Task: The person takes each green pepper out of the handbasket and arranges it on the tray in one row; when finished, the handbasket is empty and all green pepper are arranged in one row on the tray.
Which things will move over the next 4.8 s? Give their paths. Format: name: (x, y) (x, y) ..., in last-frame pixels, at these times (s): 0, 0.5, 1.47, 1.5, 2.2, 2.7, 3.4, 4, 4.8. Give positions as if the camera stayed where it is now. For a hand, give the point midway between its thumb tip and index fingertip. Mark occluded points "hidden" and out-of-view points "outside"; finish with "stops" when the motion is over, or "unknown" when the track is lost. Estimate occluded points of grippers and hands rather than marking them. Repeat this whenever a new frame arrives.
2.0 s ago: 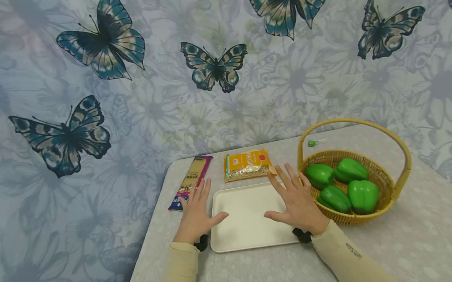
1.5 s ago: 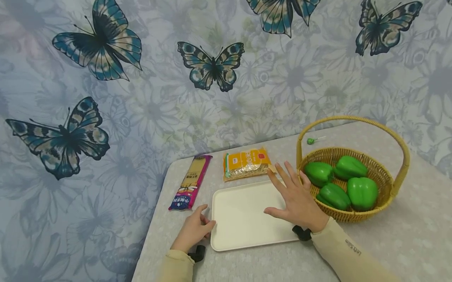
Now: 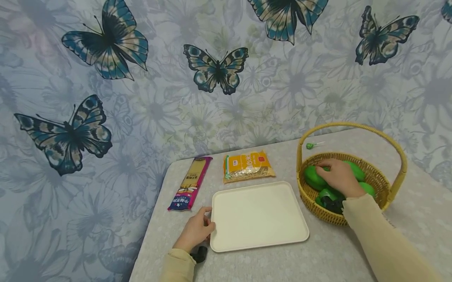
right hand: (309, 166) (308, 171) (307, 173) (307, 174) (308, 173) (308, 173) (309, 176) (309, 176) (307, 168)

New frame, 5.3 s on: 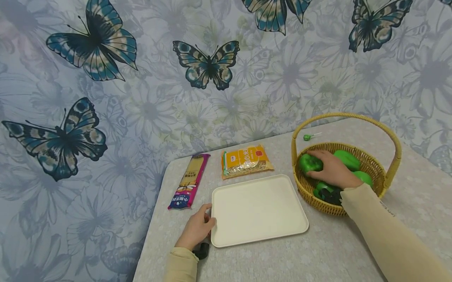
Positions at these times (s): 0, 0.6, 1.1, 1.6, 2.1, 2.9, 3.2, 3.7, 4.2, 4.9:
green bell pepper: (309, 164) (308, 166) (308, 165) (308, 165) (309, 161) (282, 170) (251, 185) (224, 189) (218, 189) (219, 189)
right hand: (301, 162) (301, 162) (300, 162) (299, 162) (300, 157) (272, 168) (241, 183) (214, 186) (209, 187) (217, 176)

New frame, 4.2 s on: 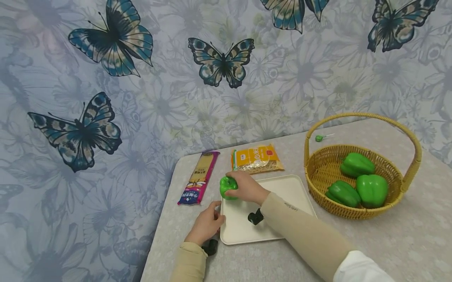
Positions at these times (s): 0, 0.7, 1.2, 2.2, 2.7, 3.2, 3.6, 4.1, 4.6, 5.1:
green bell pepper: (357, 165) (357, 165) (357, 165) (345, 164) (338, 165) (333, 165) (330, 164) stops
right hand: (220, 185) (229, 174) (300, 150) (331, 157) (325, 157) (322, 155) (321, 153) (324, 156) (321, 158) (320, 156)

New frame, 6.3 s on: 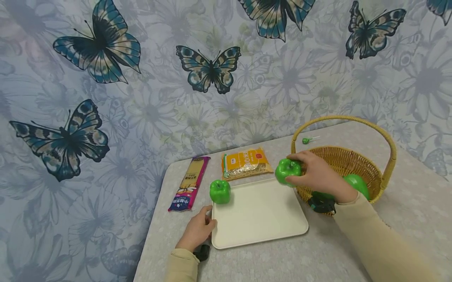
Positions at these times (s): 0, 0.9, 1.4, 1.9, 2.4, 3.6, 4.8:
green bell pepper: (288, 172) (238, 187) stops
right hand: (281, 169) (230, 184) (230, 184) (229, 183) (231, 181) (302, 171) (301, 174)

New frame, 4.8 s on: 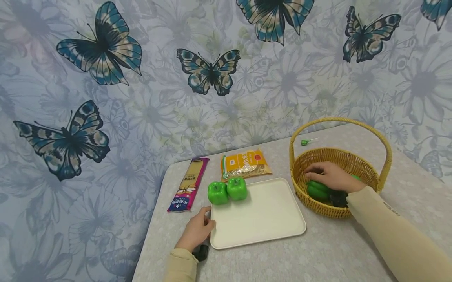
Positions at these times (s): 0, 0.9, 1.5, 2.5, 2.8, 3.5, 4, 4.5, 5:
dark green bell pepper: (319, 190) (317, 185) (314, 179) (312, 179) (312, 179) (311, 169) (295, 169) (259, 189) (256, 187)
right hand: (299, 175) (299, 181) (301, 172) (300, 173) (300, 173) (302, 165) (287, 168) (250, 187) (248, 183)

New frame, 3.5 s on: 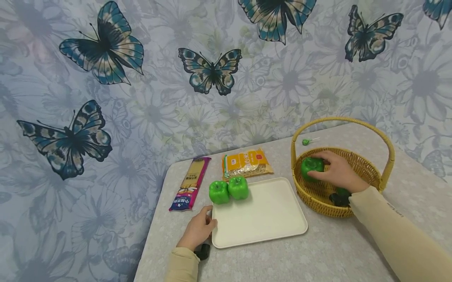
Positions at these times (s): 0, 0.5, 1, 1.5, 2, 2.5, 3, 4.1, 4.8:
dark green bell pepper: (312, 168) (296, 168) (260, 188) (258, 186) stops
large green bell pepper: (349, 183) (349, 183) (349, 183) (349, 183) (349, 183) (349, 183) (349, 183) (342, 190) (320, 169)
left hand: (210, 213) (209, 213) (209, 213) (210, 214) (210, 213) (209, 213) (209, 213) (202, 204) (205, 200)
right hand: (304, 165) (289, 167) (251, 186) (250, 182) (248, 183) (250, 182) (265, 176) (326, 178) (310, 160)

